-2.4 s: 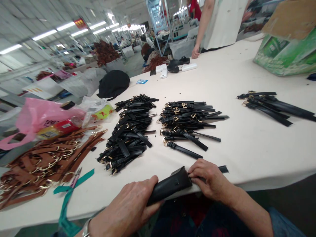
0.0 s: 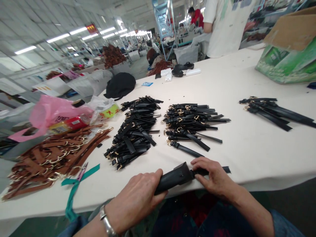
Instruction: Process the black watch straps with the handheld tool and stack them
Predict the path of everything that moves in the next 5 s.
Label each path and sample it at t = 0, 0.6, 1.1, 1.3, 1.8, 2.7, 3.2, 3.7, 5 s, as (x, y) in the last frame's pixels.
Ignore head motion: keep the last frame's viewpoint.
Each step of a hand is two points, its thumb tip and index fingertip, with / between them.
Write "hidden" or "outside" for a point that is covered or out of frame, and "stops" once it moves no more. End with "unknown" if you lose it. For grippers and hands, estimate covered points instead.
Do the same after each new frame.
black handheld trimmer tool: (166, 182) (163, 183) (169, 186) (176, 180) (164, 183) (181, 184) (183, 182) (172, 179) (174, 179)
left hand: (163, 191)/(161, 186) (164, 193)/(161, 186) (167, 195)/(166, 188) (174, 190)/(172, 183) (163, 192)/(162, 187) (172, 196)/(176, 185) (174, 193)/(177, 184) (167, 190)/(167, 183) (170, 191)/(170, 184)
right hand: (199, 176)/(193, 173) (203, 178)/(194, 172) (204, 178)/(195, 172) (205, 176)/(195, 172) (204, 176)/(195, 171) (204, 173)/(199, 174) (206, 171)/(202, 174) (203, 174)/(197, 170) (204, 170)/(200, 171)

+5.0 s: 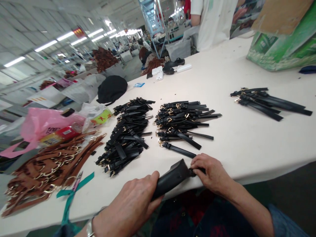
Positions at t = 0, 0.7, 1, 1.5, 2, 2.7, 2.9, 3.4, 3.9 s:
black handheld trimmer tool: (162, 184) (153, 181) (169, 182) (148, 180) (150, 191) (157, 191) (160, 186) (162, 190) (164, 187)
left hand: (158, 197)/(159, 189) (152, 193)/(148, 187) (164, 195)/(163, 188) (148, 191)/(143, 186) (149, 205)/(148, 191) (151, 206)/(153, 195) (155, 199)/(155, 191) (156, 206)/(158, 194) (159, 202)/(161, 191)
right hand: (195, 170)/(191, 172) (195, 170)/(191, 171) (197, 170)/(191, 170) (193, 176)/(189, 175) (195, 178)/(191, 179) (196, 176)/(195, 177) (198, 175)/(195, 178) (198, 175)/(195, 178) (199, 172)/(197, 176)

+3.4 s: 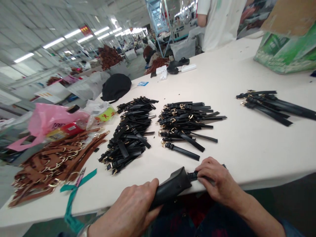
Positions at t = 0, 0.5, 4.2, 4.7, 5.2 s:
black handheld trimmer tool: (164, 191) (166, 187) hidden hidden (147, 192)
black watch strap with gold buckle: (204, 173) (205, 172) (213, 158) (239, 117) (239, 117)
black watch strap with gold buckle: (181, 150) (181, 150) (181, 150) (181, 150) (183, 159)
right hand: (202, 178)/(198, 180) (203, 175)/(200, 178) (212, 153)/(208, 149) (198, 140)/(195, 133) (178, 162)/(175, 160)

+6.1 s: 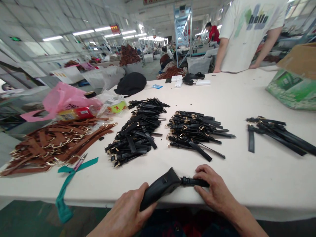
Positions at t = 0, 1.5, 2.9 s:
black handheld trimmer tool: (156, 192) (156, 193) (162, 180)
black watch strap with gold buckle: (200, 183) (202, 183) (206, 183)
left hand: (151, 206)/(150, 187) (151, 207)/(151, 195) (160, 189)/(157, 185)
right hand: (199, 187)/(194, 182) (186, 174)/(186, 177) (195, 182)/(191, 180)

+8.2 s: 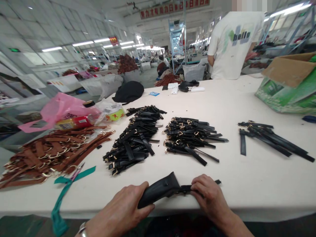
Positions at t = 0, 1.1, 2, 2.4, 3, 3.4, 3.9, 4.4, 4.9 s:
black handheld trimmer tool: (154, 192) (165, 191) (174, 182) (165, 186) (163, 187) (174, 180) (174, 183) (160, 188) (161, 190)
left hand: (151, 205)/(149, 194) (162, 202)/(159, 195) (171, 191)/(165, 188) (162, 196)/(157, 191) (160, 196)/(155, 191) (171, 190)/(166, 185) (171, 193)/(165, 188) (157, 202)/(153, 194) (158, 203)/(155, 195)
right hand: (193, 189)/(193, 194) (198, 193)/(195, 188) (197, 192)/(195, 186) (197, 192)/(195, 187) (197, 192)/(196, 188) (197, 192)/(196, 186) (202, 194)/(195, 187) (200, 193)/(195, 186) (195, 193)/(191, 189)

